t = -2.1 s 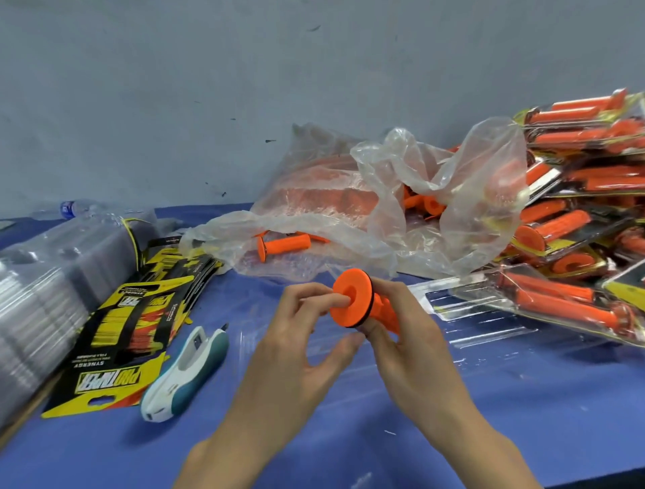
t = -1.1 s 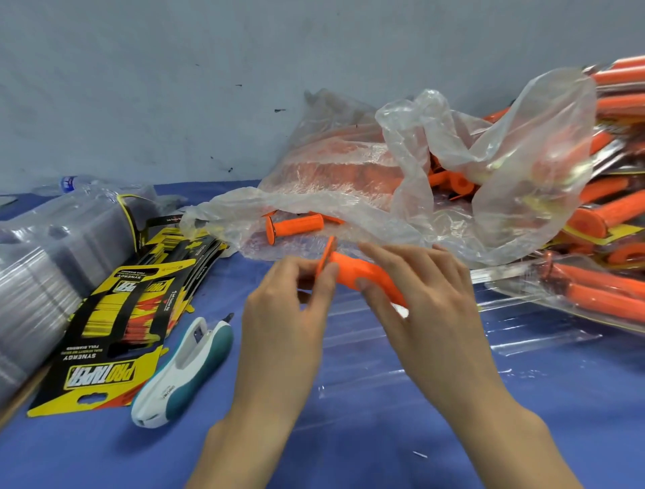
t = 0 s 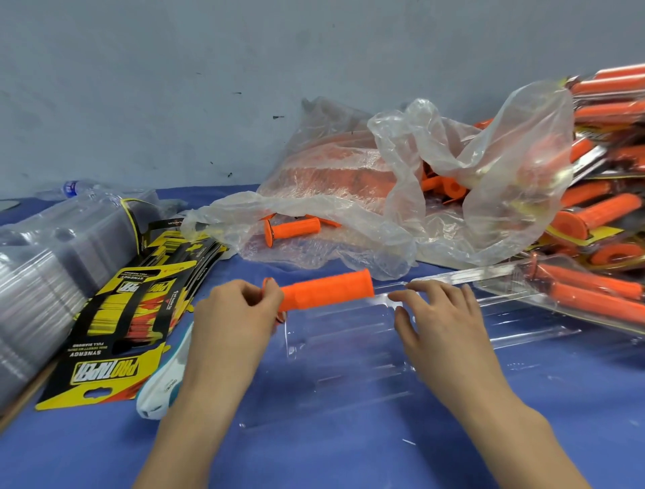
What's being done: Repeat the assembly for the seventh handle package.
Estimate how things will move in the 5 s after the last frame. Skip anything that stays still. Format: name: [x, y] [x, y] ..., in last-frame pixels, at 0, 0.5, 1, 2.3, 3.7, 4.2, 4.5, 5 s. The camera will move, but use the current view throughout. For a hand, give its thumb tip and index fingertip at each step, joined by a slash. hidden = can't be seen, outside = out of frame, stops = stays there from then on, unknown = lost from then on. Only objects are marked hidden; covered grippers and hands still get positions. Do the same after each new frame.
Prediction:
orange handlebar grip: [322, 291] [285, 290] stops
black and yellow backing card: [119, 331] [119, 331] [111, 328] [332, 328] [324, 354] [333, 359] stops
clear plastic clamshell pack: [413, 338] [393, 338] [380, 335] [402, 337] [413, 337] stops
left hand: [272, 276]/[275, 315] [251, 272]/[248, 293] [179, 306]/[148, 304] [280, 286]/[290, 290] [254, 300]/[276, 305] [264, 305]/[284, 306] [261, 297]/[264, 287] [262, 336]/[280, 307]
right hand: [400, 311]/[393, 298] [377, 316]/[370, 301] [363, 310]/[353, 295] [422, 253]/[410, 248] [438, 316]/[421, 304] [421, 323]/[415, 318] [421, 329]/[416, 323] [421, 322]/[414, 321]

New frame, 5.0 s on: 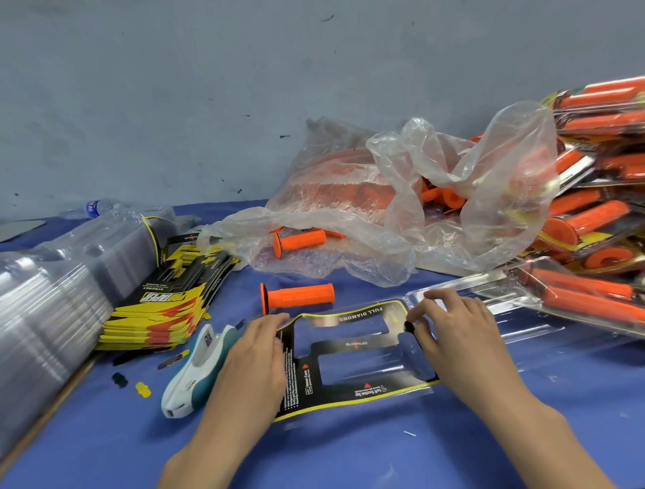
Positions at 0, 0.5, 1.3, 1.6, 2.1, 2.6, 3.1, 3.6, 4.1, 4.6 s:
orange handlebar grip: [297, 296] [297, 296] [297, 296] [297, 296] [297, 296] [297, 296] [298, 296] [275, 230] [328, 300] [344, 324]
left hand: [274, 339]/[289, 313] [249, 328]/[264, 316] [264, 374]/[273, 348] [268, 352]/[274, 333] [268, 341]/[274, 327] [286, 329]/[294, 316] [270, 293]/[255, 302] [229, 223]/[227, 233] [285, 282]/[291, 323] [300, 305]/[302, 348]
right hand: [421, 325]/[414, 323] [424, 329]/[421, 328] [424, 324]/[419, 320] [423, 324]/[419, 319] [424, 320]/[415, 317] [440, 296]/[417, 292] [424, 288]/[405, 283] [414, 266]/[404, 252] [416, 305]/[408, 293] [415, 317]/[405, 309]

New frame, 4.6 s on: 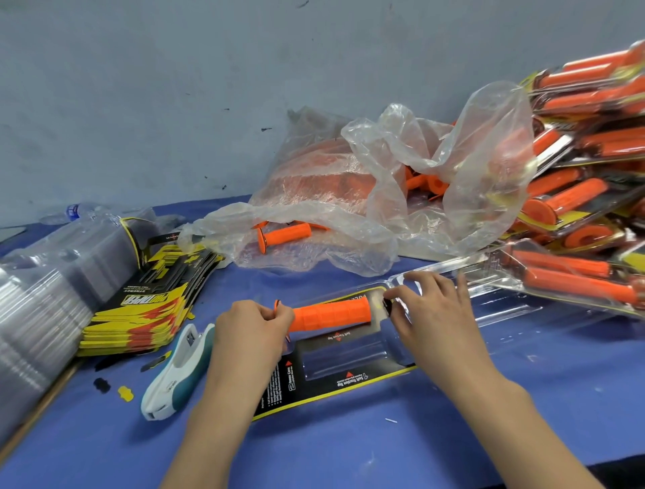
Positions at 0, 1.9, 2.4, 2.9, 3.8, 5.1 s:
orange handlebar grip: [326, 316] hidden hidden [340, 314] stops
orange handlebar grip: hidden [430, 179] [427, 178] [425, 177] [379, 203] [351, 288]
clear plastic clamshell pack: [401, 328] [464, 299] [516, 286] [479, 291] [446, 307] [419, 313]
left hand: [280, 300]/[284, 342] [435, 192]/[447, 197] unknown
right hand: [397, 305]/[388, 297] [485, 215]/[475, 208] [507, 213]/[501, 203] [500, 209]/[497, 196] [397, 231]/[405, 225] [418, 257]/[402, 243]

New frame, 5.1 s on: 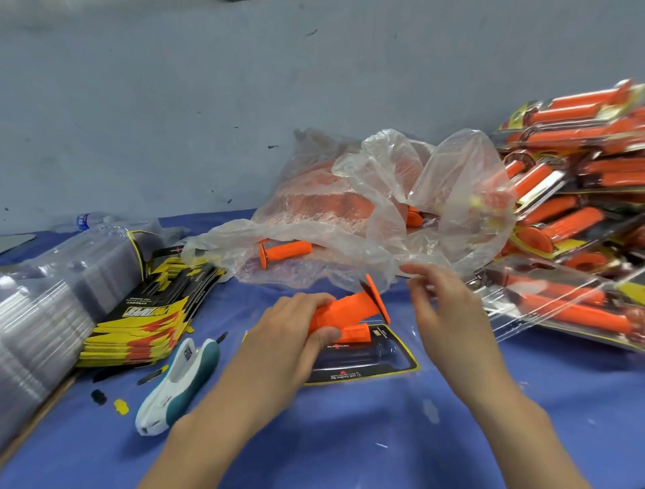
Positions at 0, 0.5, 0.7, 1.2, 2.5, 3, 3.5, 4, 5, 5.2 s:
orange handlebar grip: [348, 335] [348, 335] [348, 335] [348, 335] [348, 335] [348, 335] [335, 331] [334, 334] [318, 331] [318, 330]
orange handlebar grip: [348, 310] [372, 348] [371, 359] [351, 364] [351, 364] [351, 364] [356, 361] [372, 348] [329, 366] [332, 367]
black and yellow backing card: [343, 358] [343, 358] [343, 358] [343, 358] [343, 358] [343, 358] [334, 344] [350, 356] [315, 346] [317, 346]
clear plastic clamshell pack: [413, 338] [411, 342] [410, 342] [413, 346] [312, 363] [310, 356] [320, 354] [333, 367] [302, 357] [303, 357]
left hand: [338, 325]/[338, 296] [363, 352]/[363, 324] [369, 364]/[365, 335] [220, 348]/[225, 355] [223, 366]/[229, 381] [314, 413]/[313, 384] [299, 406]/[289, 405] [319, 448]/[306, 448] [266, 394]/[266, 393] [267, 402]/[265, 398]
right hand: [414, 282]/[398, 268] [425, 338]/[400, 305] [423, 367]/[400, 311] [432, 351]/[409, 321] [349, 418]/[348, 374] [405, 434]/[353, 389] [377, 397]/[375, 397] [383, 390]/[378, 389] [357, 357]/[356, 346] [381, 355]/[384, 346]

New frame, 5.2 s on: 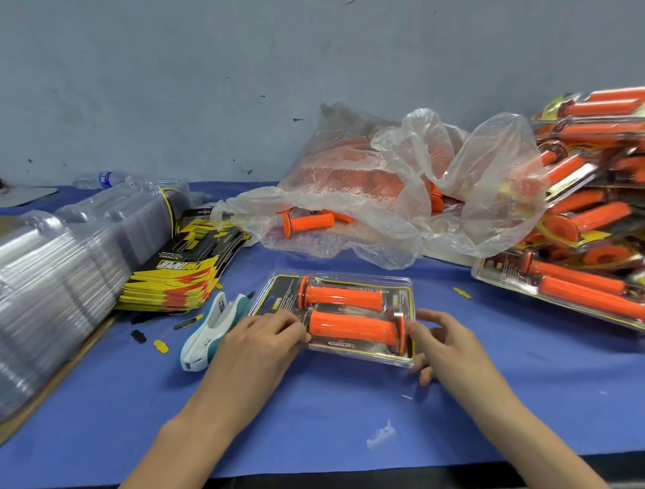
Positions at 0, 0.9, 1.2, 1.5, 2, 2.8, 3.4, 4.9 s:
orange handlebar grip: [341, 296] [348, 293] [356, 300] [357, 300] [359, 302] [367, 297] [348, 298] [347, 314]
orange handlebar grip: [357, 329] [334, 324] [331, 329] [329, 318] [329, 313] [342, 320] [345, 331] [376, 297]
black and yellow backing card: [333, 315] [334, 308] [339, 312] [340, 308] [342, 307] [350, 306] [336, 314] [370, 331]
clear plastic clamshell pack: [335, 315] [338, 309] [341, 312] [343, 309] [346, 308] [353, 307] [339, 315] [371, 330]
left hand: [299, 352]/[299, 347] [294, 341]/[304, 336] [286, 331]/[304, 333] [353, 367]/[344, 358] [352, 360]/[335, 360] [345, 364]/[331, 363] [322, 349]/[322, 351] [336, 361]/[345, 367]
right hand: [408, 319]/[411, 312] [388, 344]/[396, 323] [368, 358]/[369, 360] [370, 351]/[367, 357] [366, 357]/[368, 362] [386, 359]/[378, 358] [407, 376]/[390, 365] [396, 326]/[397, 305]

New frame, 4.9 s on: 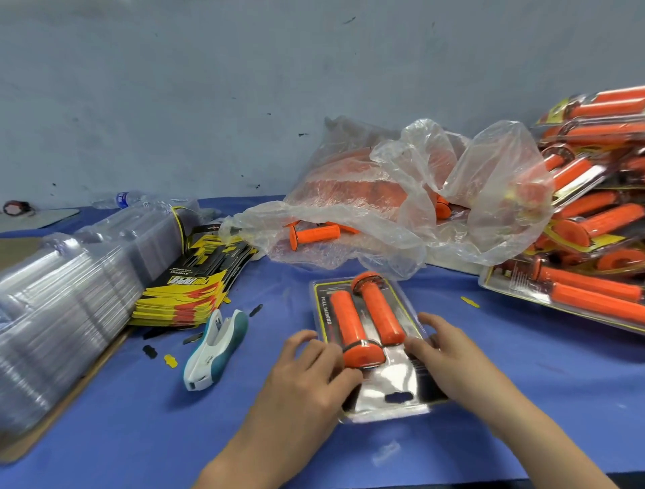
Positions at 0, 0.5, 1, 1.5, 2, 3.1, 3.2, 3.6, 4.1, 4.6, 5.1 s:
orange handlebar grip: [352, 326] [350, 357] [352, 346] [381, 335] [402, 337] [401, 320] [399, 322] [388, 321] [371, 316] [350, 311] [361, 315]
orange handlebar grip: [380, 309] [359, 321] [352, 315] [361, 312] [364, 316] [362, 328] [359, 329] [349, 336] [354, 349] [354, 346] [374, 346]
black and yellow backing card: [375, 343] [374, 364] [376, 341] [388, 326] [401, 327] [382, 321] [380, 322] [370, 325] [357, 329] [338, 326] [351, 330]
clear plastic clamshell pack: [375, 343] [374, 364] [378, 339] [390, 324] [403, 325] [383, 319] [381, 320] [372, 323] [358, 327] [340, 325] [352, 329]
left hand: [339, 375]/[348, 380] [322, 371]/[334, 366] [351, 368]/[347, 374] [327, 355]/[322, 359] [359, 384]/[345, 379] [353, 370]/[350, 369] [356, 372]/[351, 373] [359, 380]/[329, 377] [355, 384]/[352, 391] [340, 364]/[338, 369] [345, 364]/[343, 369]
right hand: [401, 337]/[402, 316] [398, 341]/[384, 310] [370, 392]/[383, 380] [434, 356]/[426, 354] [383, 388]/[373, 383] [372, 376]/[377, 379] [370, 380]/[373, 381] [366, 381]/[371, 386] [413, 375]/[408, 373] [398, 397]/[401, 389] [400, 364]/[407, 370]

